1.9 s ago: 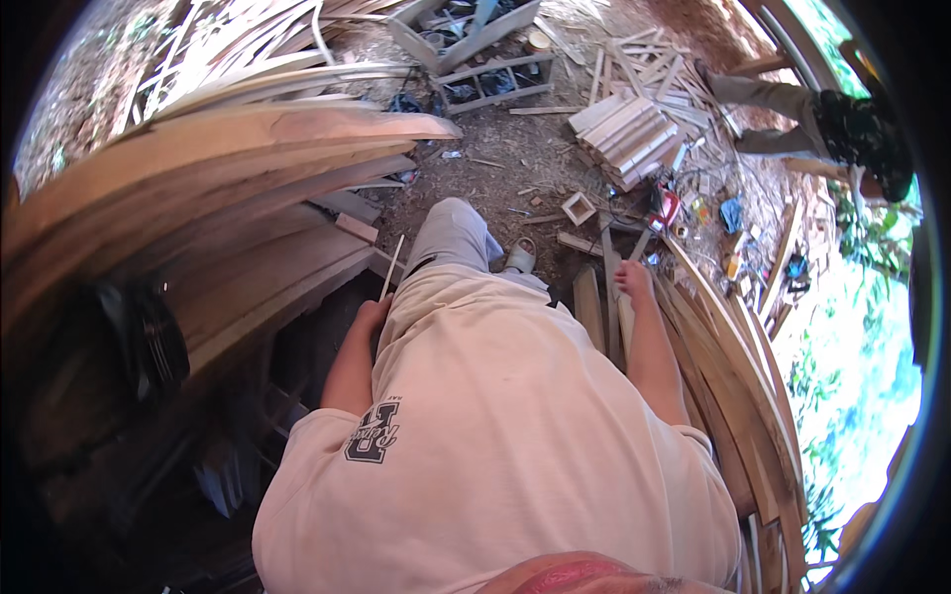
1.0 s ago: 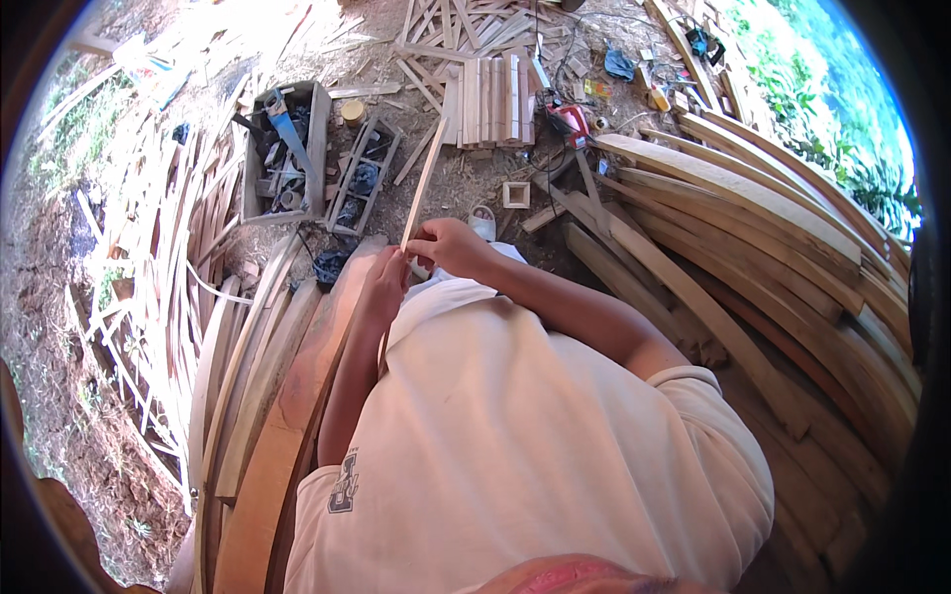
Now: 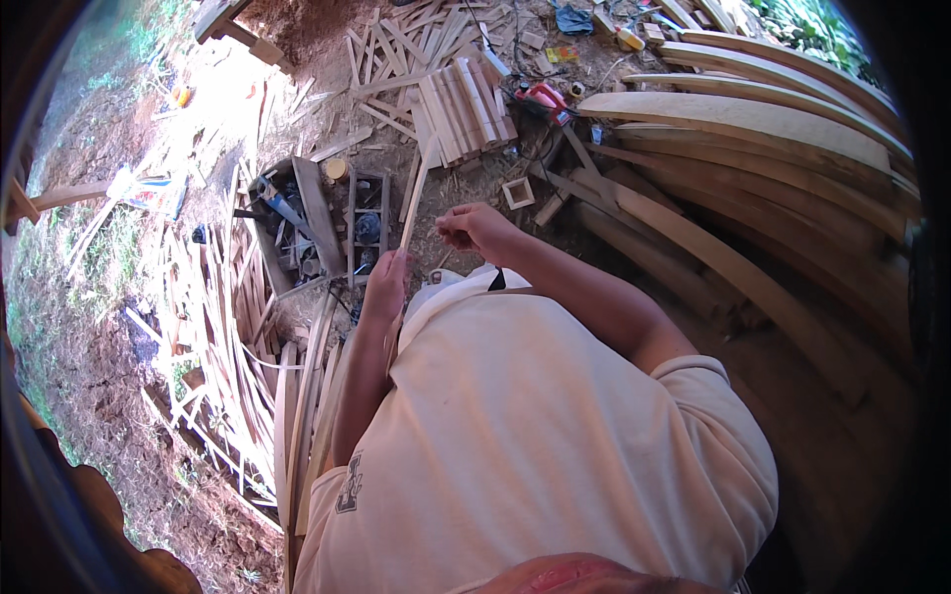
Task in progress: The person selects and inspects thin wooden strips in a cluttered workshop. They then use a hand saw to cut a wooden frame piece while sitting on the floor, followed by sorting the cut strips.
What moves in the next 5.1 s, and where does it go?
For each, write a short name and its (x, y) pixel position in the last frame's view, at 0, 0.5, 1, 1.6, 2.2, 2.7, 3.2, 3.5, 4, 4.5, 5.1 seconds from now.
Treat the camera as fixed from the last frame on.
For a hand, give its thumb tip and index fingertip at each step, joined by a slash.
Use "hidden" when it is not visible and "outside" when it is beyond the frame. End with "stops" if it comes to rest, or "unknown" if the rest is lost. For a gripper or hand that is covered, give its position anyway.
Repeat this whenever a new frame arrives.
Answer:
long thin wooden strip: (406, 242) (413, 245) (410, 225) (413, 200) (401, 140) (412, 133) (423, 127) (412, 134) stops
long thin wooden strip: hidden hidden hidden hidden (493, 70) (495, 78) (493, 98) (436, 110) (409, 113) (414, 121) (415, 126)
left hand: (401, 252)/(413, 262) (413, 252)/(407, 265) (417, 235)/(412, 243) (412, 175)/(422, 181) (400, 120)/(407, 121) (414, 117)/(420, 119) (424, 110)/(425, 112) (409, 118)/(411, 117) (401, 117)/(404, 115) stops
right hand: (439, 222)/(442, 231) (563, 210)/(569, 211) (494, 221)/(497, 218) (520, 164)/(521, 168) (500, 93)/(510, 102) (515, 112)/(511, 102) (508, 160)/(510, 142) (457, 173)/(456, 160) (450, 179)/(446, 164) stops

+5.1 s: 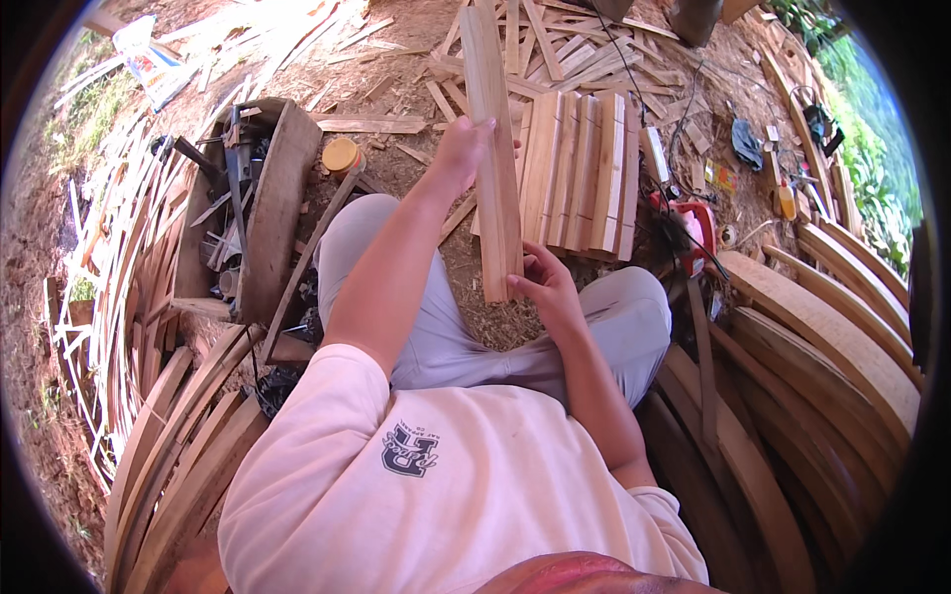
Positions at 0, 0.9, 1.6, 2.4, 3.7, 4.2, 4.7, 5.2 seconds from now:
long thin wooden strip: (487, 151) (436, 156) (359, 195) (286, 302) (277, 292) (302, 235) (295, 167) (327, 197)
long thin wooden strip: (507, 151) (442, 157) (366, 192) (291, 298) (283, 288) (310, 230) (300, 164) (330, 194)
thin pale wooden slat: (443, 102) (443, 102) (443, 102) (450, 136) (458, 130) (341, 212) (297, 177) (327, 195)
left hand: (492, 118)/(503, 126) (412, 115)/(441, 126) (301, 104)/(332, 109) (222, 211)/(256, 214) (211, 188)/(244, 200) (250, 158)/(288, 158) (271, 142)/(310, 133) (291, 131)/(322, 140)
right hand: (511, 278)/(517, 245) (470, 316)/(475, 256) (491, 330)/(499, 294) (483, 171)/(488, 163) (472, 136)/(464, 140) (354, 192)/(340, 183) (330, 198)/(320, 184) (343, 198)/(335, 185)

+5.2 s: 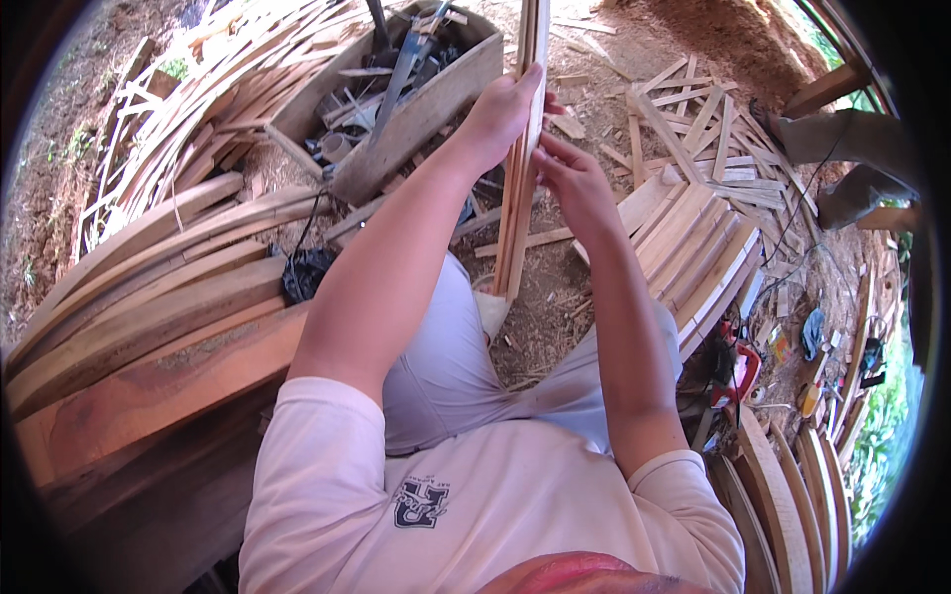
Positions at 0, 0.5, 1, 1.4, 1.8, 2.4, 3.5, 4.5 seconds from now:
long thin wooden strip: (520, 141) (515, 151) (520, 139) (526, 110) (534, 96) (532, 144) (369, 224) hidden
long thin wooden strip: (525, 141) (519, 150) (524, 139) (531, 110) (539, 96) (535, 144) (379, 217) hidden
thin pale wooden slat: (530, 141) (526, 149) (531, 138) (536, 111) (543, 99) (542, 142) (238, 155) hidden
left hand: (538, 65)/(550, 92) (532, 65)/(538, 93) (532, 67)/(536, 92) (533, 68)/(539, 93) (551, 67)/(549, 93) (549, 68)/(550, 93) (473, 308)/(501, 337) unknown
right hand: (535, 154)/(528, 136) (525, 142)/(514, 131) (531, 135)/(516, 123) (534, 136)/(523, 121) (542, 138)/(535, 119) (542, 137)/(528, 123) (518, 475)/(532, 436) unknown

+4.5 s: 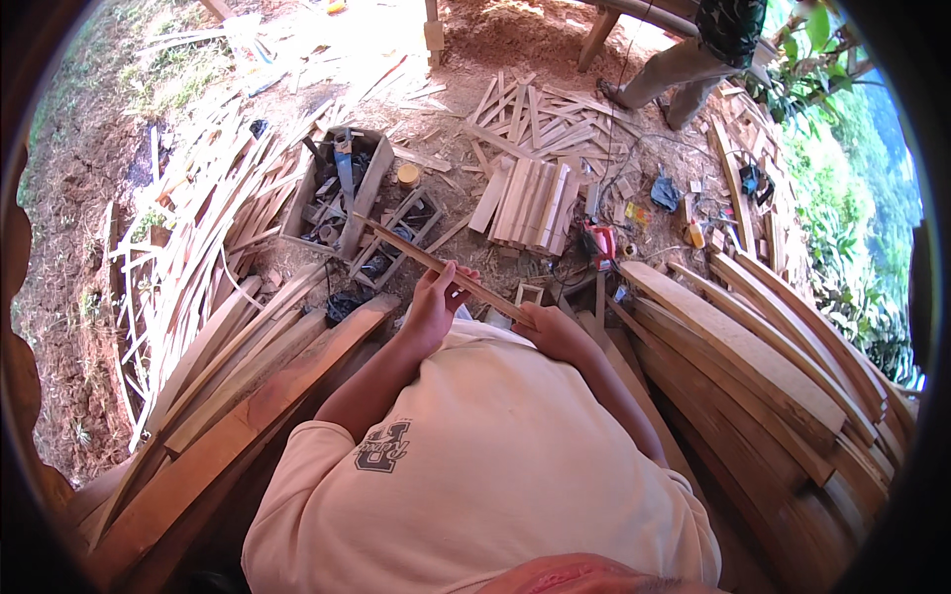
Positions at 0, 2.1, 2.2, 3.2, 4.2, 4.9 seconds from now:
long thin wooden strip: (446, 272) (480, 302) (481, 299) (490, 313) (478, 319) (477, 318)
long thin wooden strip: (447, 272) (481, 304) (482, 301) (491, 315) (477, 321) (477, 319)
thin pale wooden slat: (449, 270) (483, 303) (484, 300) (494, 313) (480, 319) (479, 317)
left hand: (449, 265)/(455, 267) (459, 273)/(460, 281) (460, 273)/(460, 280) (456, 275)/(460, 286) (448, 284)/(451, 296) (445, 281)/(448, 291)
right hand: (516, 330)/(528, 324) (519, 342)/(532, 336) (519, 342)/(532, 336) (514, 343)/(526, 337) (505, 351)/(517, 344) (503, 350)/(516, 344)

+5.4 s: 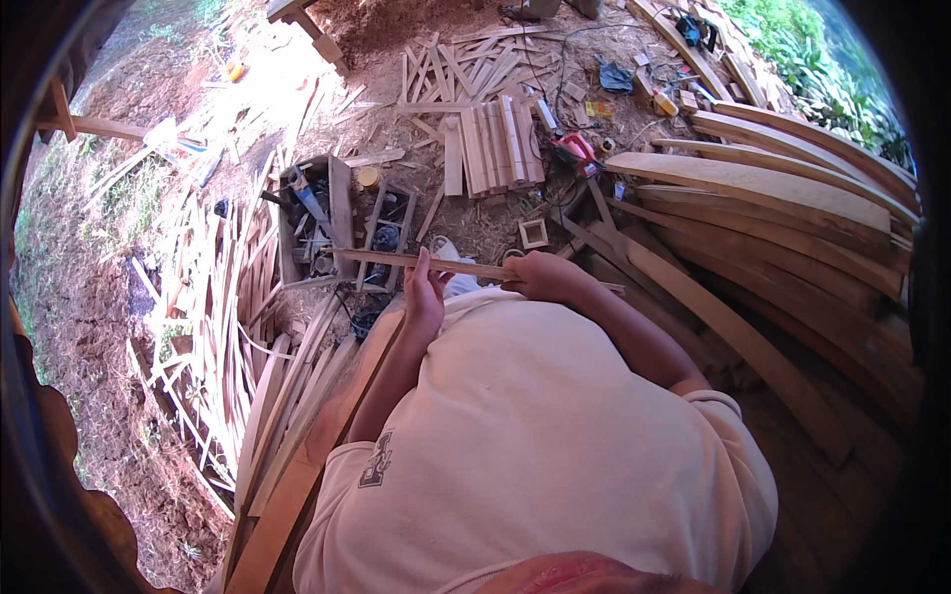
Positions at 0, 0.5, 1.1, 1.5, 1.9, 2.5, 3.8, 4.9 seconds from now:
long thin wooden strip: (468, 267) (469, 270) (454, 264) (456, 262) (459, 263) (460, 266) (446, 267) (530, 175)
long thin wooden strip: (468, 269) (469, 271) (454, 266) (457, 264) (459, 265) (460, 267) (447, 266) (531, 174)
thin pale wooden slat: (470, 266) (470, 268) (456, 262) (458, 260) (460, 262) (462, 264) (448, 265) (533, 172)
left hand: (420, 251)/(425, 254) (419, 253)/(426, 256) (406, 248)/(420, 247) (407, 247)/(419, 247) (407, 247)/(420, 248) (405, 250)/(421, 251) (435, 249)/(443, 255) (454, 254)/(464, 258)
right hand: (505, 288)/(517, 279) (506, 289)/(517, 278) (505, 285)/(517, 273) (506, 284)/(518, 272) (507, 285)/(519, 273) (506, 288)/(518, 277) (518, 286)/(529, 275) (559, 227)/(574, 232)

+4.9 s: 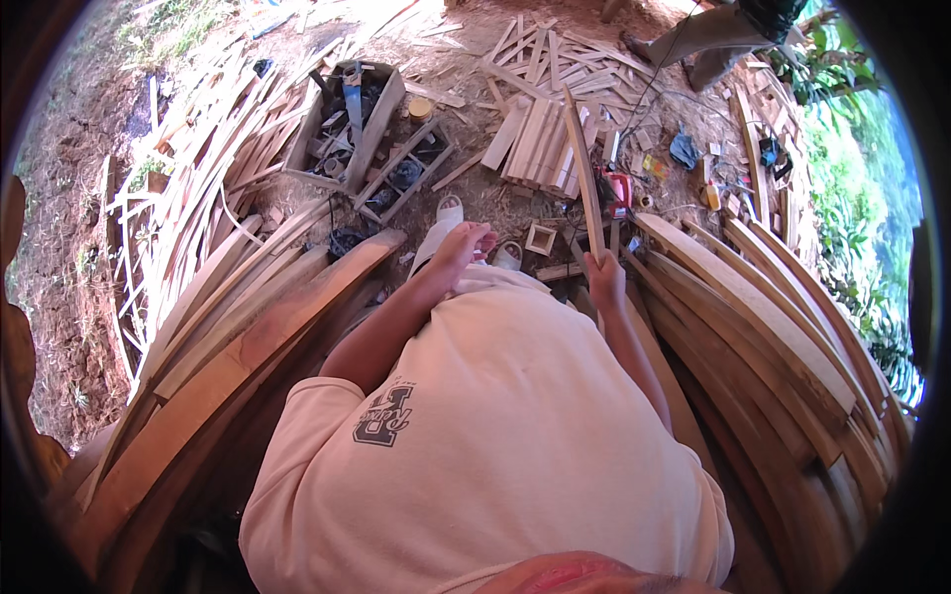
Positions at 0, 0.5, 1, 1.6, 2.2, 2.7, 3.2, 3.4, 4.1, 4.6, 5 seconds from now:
long thin wooden strip: (587, 193) (512, 199) (479, 224) (413, 178) (220, 80) (330, 173) (395, 268) (403, 252) (407, 182) (407, 187) (410, 234)
long thin wooden strip: (588, 193) (513, 199) (479, 225) (413, 179) (221, 80) (333, 172) (398, 267) (406, 252) hidden hidden hidden
thin pale wooden slat: (591, 193) (516, 198) (481, 223) (414, 176) (222, 78) (334, 172) (400, 266) (407, 251) hidden hidden hidden
short flat wooden offcut: hidden hidden hidden hidden hidden hidden hidden hidden (519, 87) (491, 64) (439, 56)
left hand: (484, 225)/(489, 233) (479, 224)/(485, 231) (476, 209)/(492, 215) (436, 166)/(441, 173) (240, 79)/(238, 83) (341, 170)/(341, 188) (411, 265)/(415, 289) (432, 243)/(435, 263) (460, 141)/(467, 151) (458, 150)/(465, 160) (441, 236)/(448, 250)
right hand: (588, 252)/(596, 264) (550, 259)/(564, 263) (523, 265)/(536, 260) (464, 207)/(468, 194) (474, 82)/(484, 67) (525, 100)/(540, 105) (519, 88)/(524, 91) (524, 85)/(524, 84) (521, 81)/(522, 86) (492, 60)/(495, 64) (444, 50)/(442, 54)

